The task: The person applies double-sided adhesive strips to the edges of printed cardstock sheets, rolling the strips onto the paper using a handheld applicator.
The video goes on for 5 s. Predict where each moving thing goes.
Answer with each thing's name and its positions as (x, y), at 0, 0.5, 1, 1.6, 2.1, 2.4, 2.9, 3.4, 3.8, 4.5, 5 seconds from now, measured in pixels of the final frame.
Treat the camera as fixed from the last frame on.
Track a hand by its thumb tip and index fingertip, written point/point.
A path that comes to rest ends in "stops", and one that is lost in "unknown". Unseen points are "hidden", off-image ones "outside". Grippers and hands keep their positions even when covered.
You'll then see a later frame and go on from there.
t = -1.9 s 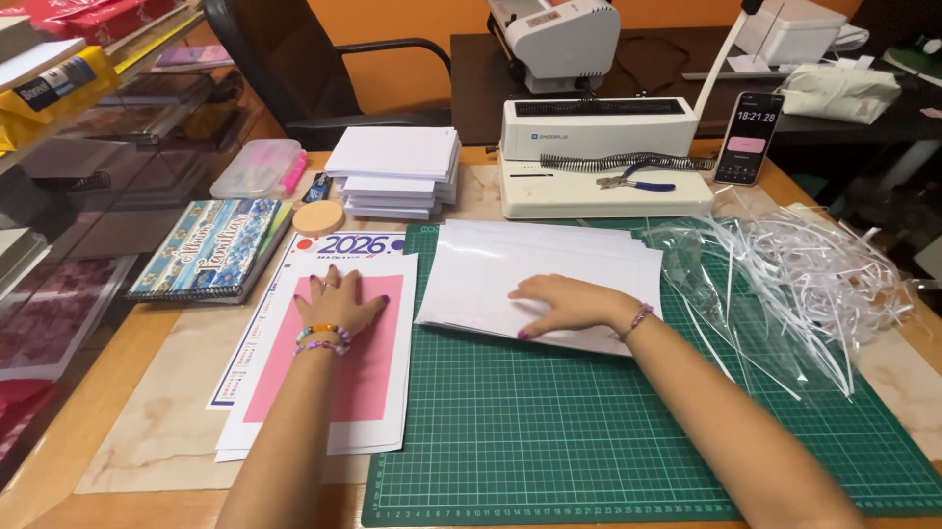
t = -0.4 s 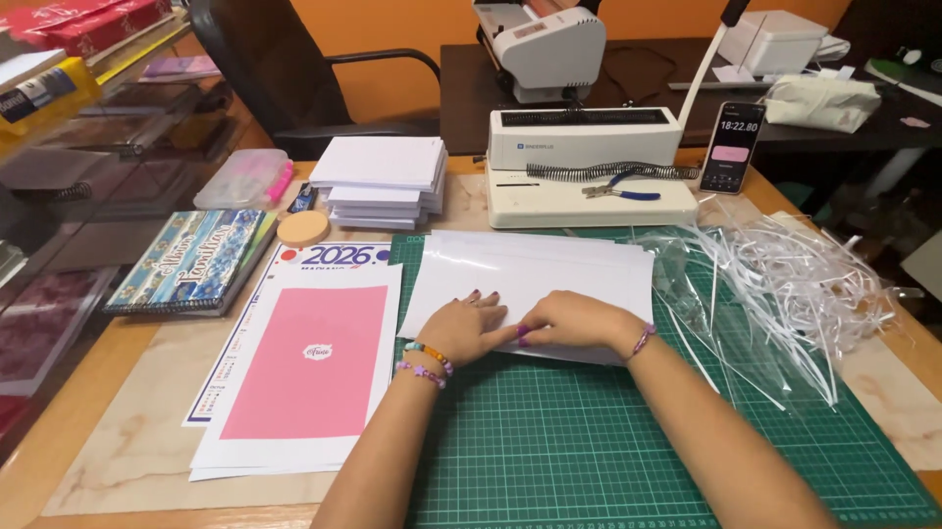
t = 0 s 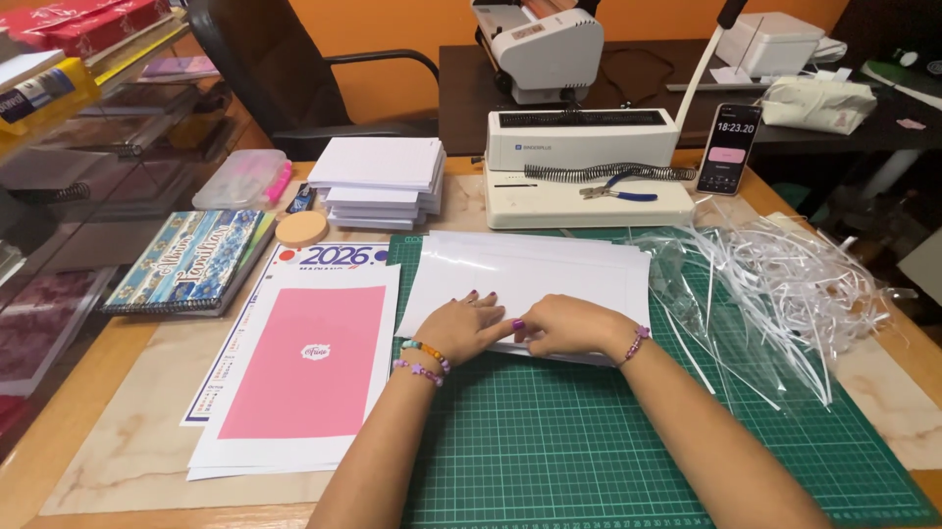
white sheet with small purple logo: (521, 291) (523, 293) (523, 292) (518, 256) (508, 167) (509, 188) (507, 192) (534, 242) (523, 286) (539, 301) (537, 309)
left hand: (523, 321)/(506, 312) (504, 314)/(506, 309) (505, 312)/(505, 309) (479, 285)/(495, 272) (569, 315)/(553, 238) (527, 281)/(521, 217) (457, 239)/(459, 242) (474, 261)/(520, 230) (504, 337)/(506, 331) (511, 311)/(532, 285) (528, 333)/(535, 300)
right hand: (527, 350)/(522, 340) (530, 351)/(519, 345) (526, 341)/(522, 342) (584, 261)/(574, 237) (527, 253)/(546, 195) (569, 214)/(573, 205) (591, 199)/(589, 211) (552, 279)/(538, 264) (549, 345)/(541, 341) (563, 297)/(559, 304) (550, 305)/(547, 289)

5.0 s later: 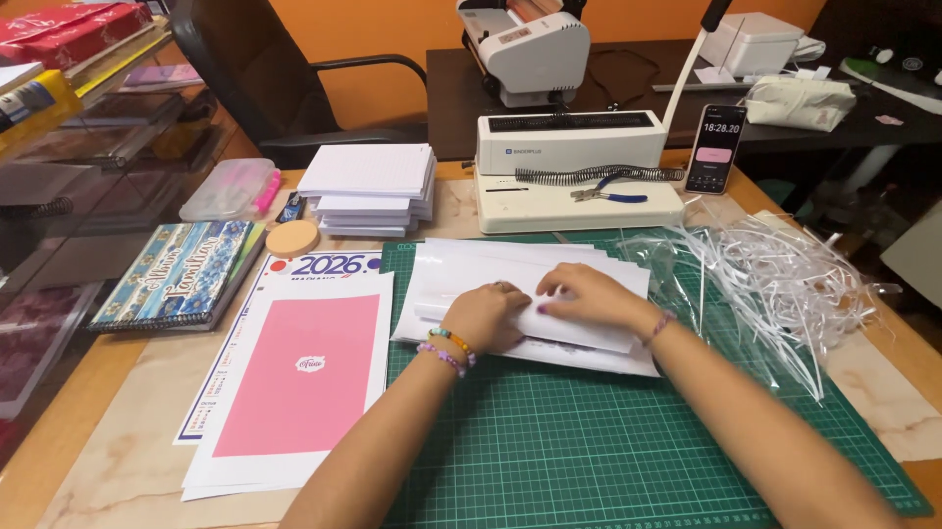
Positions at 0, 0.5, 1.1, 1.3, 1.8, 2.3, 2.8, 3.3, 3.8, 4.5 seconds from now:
white sheet with small purple logo: (530, 314) (530, 318) (529, 314) (528, 317) (531, 320) (532, 312) (527, 308) (531, 307) (525, 304) (533, 294)
left hand: (522, 339)/(528, 306) (517, 339)/(518, 308) (513, 335)/(523, 293) (522, 347)/(516, 319) (515, 345)/(527, 307) (511, 330)/(521, 299) (499, 303)/(506, 292) (519, 321)/(522, 293) (524, 331)/(511, 297) (512, 314)/(519, 277)
right hand: (543, 311)/(539, 295) (544, 338)/(539, 315) (523, 320)/(533, 316) (540, 347)/(520, 305) (545, 351)/(526, 318) (548, 338)/(529, 319) (545, 333)/(525, 298) (539, 339)/(526, 290) (551, 321)/(519, 274) (535, 332)/(533, 283)

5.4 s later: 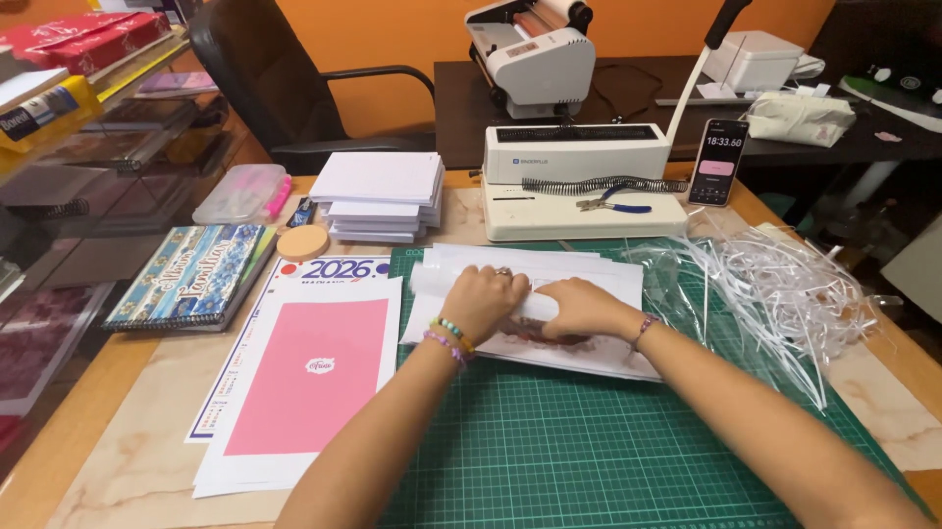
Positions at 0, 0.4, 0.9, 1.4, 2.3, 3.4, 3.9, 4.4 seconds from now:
white sheet with small purple logo: (534, 306) (535, 300) (529, 303) (528, 304) (544, 287) (540, 242) (510, 259) (379, 323)
left hand: (508, 293)/(512, 292) (509, 297)/(513, 290) (524, 325)/(513, 305) (519, 312)/(509, 294) (439, 222)/(474, 250) (547, 276)/(511, 232) (468, 262)/(458, 246) (335, 314)/(306, 273)
right hand: (549, 334)/(532, 307) (551, 323)/(542, 299) (556, 306)/(545, 292) (548, 319)/(542, 307) (568, 296)/(563, 279) (561, 227)/(565, 220) (562, 236)/(568, 220) (447, 307)/(451, 260)

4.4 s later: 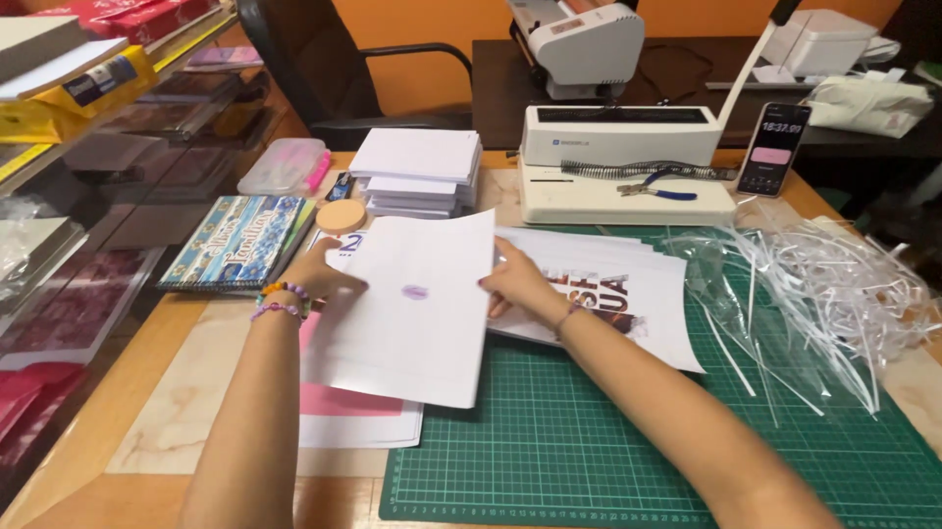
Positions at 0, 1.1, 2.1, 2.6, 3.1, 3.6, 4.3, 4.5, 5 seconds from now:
white sheet with small purple logo: (412, 298) (353, 337) stops
sheet with lion and YESHUA print: (583, 294) (595, 275) (580, 211) (598, 284) (592, 293) (606, 310) (611, 296) stops
left hand: (370, 287)/(343, 246) (504, 290)/(503, 275) (570, 259)/(556, 243) (587, 368)/(587, 317) (535, 328)/(535, 328) (539, 320)/(536, 323) (540, 305)/(530, 306) (543, 275)/(513, 286) (566, 343)/(574, 292)
right hand: (479, 287)/(485, 240) (550, 349)/(536, 332) (563, 312)/(565, 239) (613, 364)/(576, 341) (627, 339)/(621, 333) (656, 327)/(656, 337) (601, 299)/(604, 310) (602, 294)/(606, 307) (599, 294)/(598, 302)

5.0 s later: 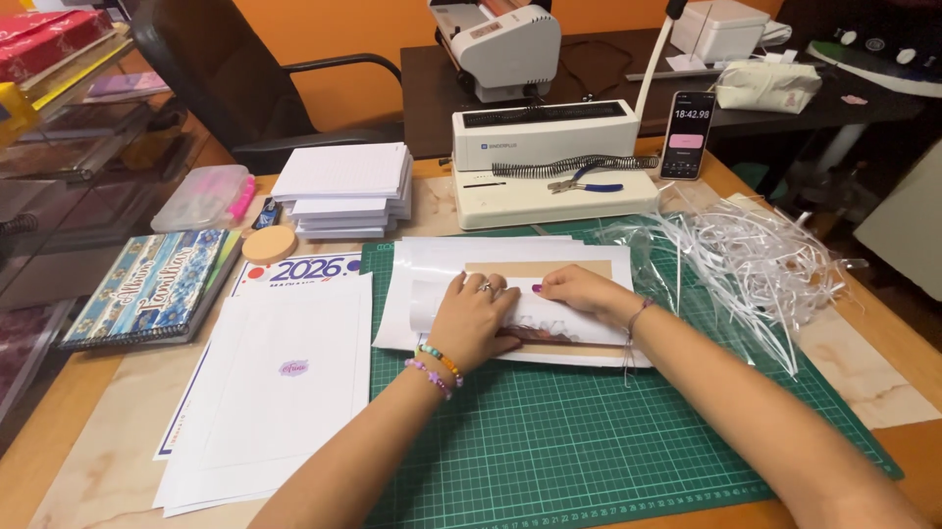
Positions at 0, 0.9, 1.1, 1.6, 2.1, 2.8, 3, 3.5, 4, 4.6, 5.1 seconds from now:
sheet with lion and YESHUA print: (524, 309) (523, 318) (524, 320) (523, 313) (528, 311) (525, 298) (529, 298) (528, 284) (530, 288) (531, 288) (529, 295)
left hand: (514, 346)/(516, 294) (512, 346)/(511, 318) (510, 350)/(522, 309) (508, 331)/(516, 298) (510, 327)/(508, 307) (521, 315)/(511, 293) (519, 307)/(513, 279) (521, 321)/(511, 274) (527, 321)/(509, 292) (529, 332)/(511, 300) (503, 330)/(509, 322)
right hand: (543, 292)/(543, 300) (544, 346)/(521, 317) (541, 356)/(536, 340) (541, 344)/(527, 325) (556, 339)/(528, 313) (539, 318)/(531, 281) (528, 331)/(526, 280) (535, 323)/(522, 258) (538, 313)/(529, 268) (539, 297)/(533, 267) (552, 298)/(535, 278)

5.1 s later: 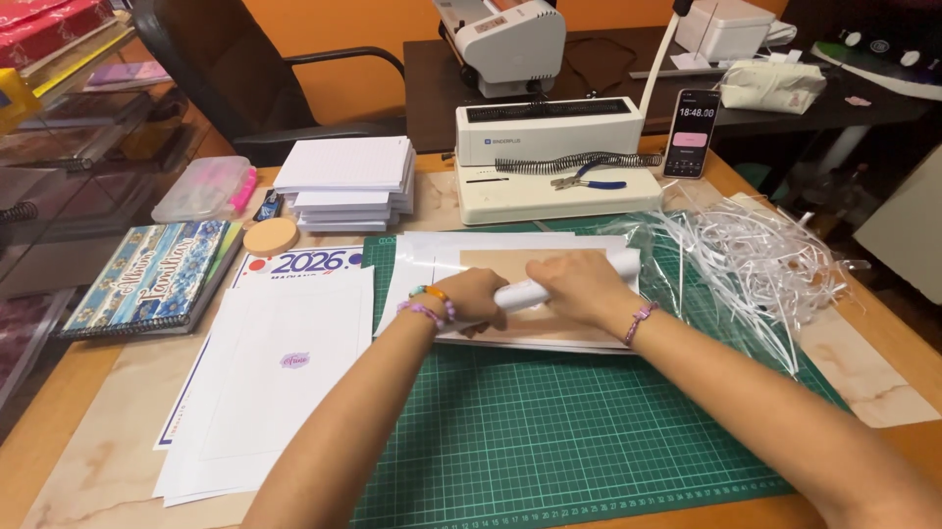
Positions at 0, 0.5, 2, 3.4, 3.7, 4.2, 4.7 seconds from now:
sheet with lion and YESHUA print: (528, 292) (525, 289) (531, 276) (485, 188) (504, 189) (386, 270) (292, 358)
left hand: (502, 327)/(507, 318) (503, 312)/(501, 307) (428, 219)/(458, 238) (430, 214)/(440, 178) (478, 254)/(476, 223) (331, 278)/(320, 261) (293, 323)/(265, 299)
right hand: (551, 295)/(534, 275) (551, 281)/(535, 268) (553, 274)/(552, 264) (543, 194)/(520, 203) (526, 189)/(526, 166) (433, 255)/(432, 226) (343, 340)/(337, 280)

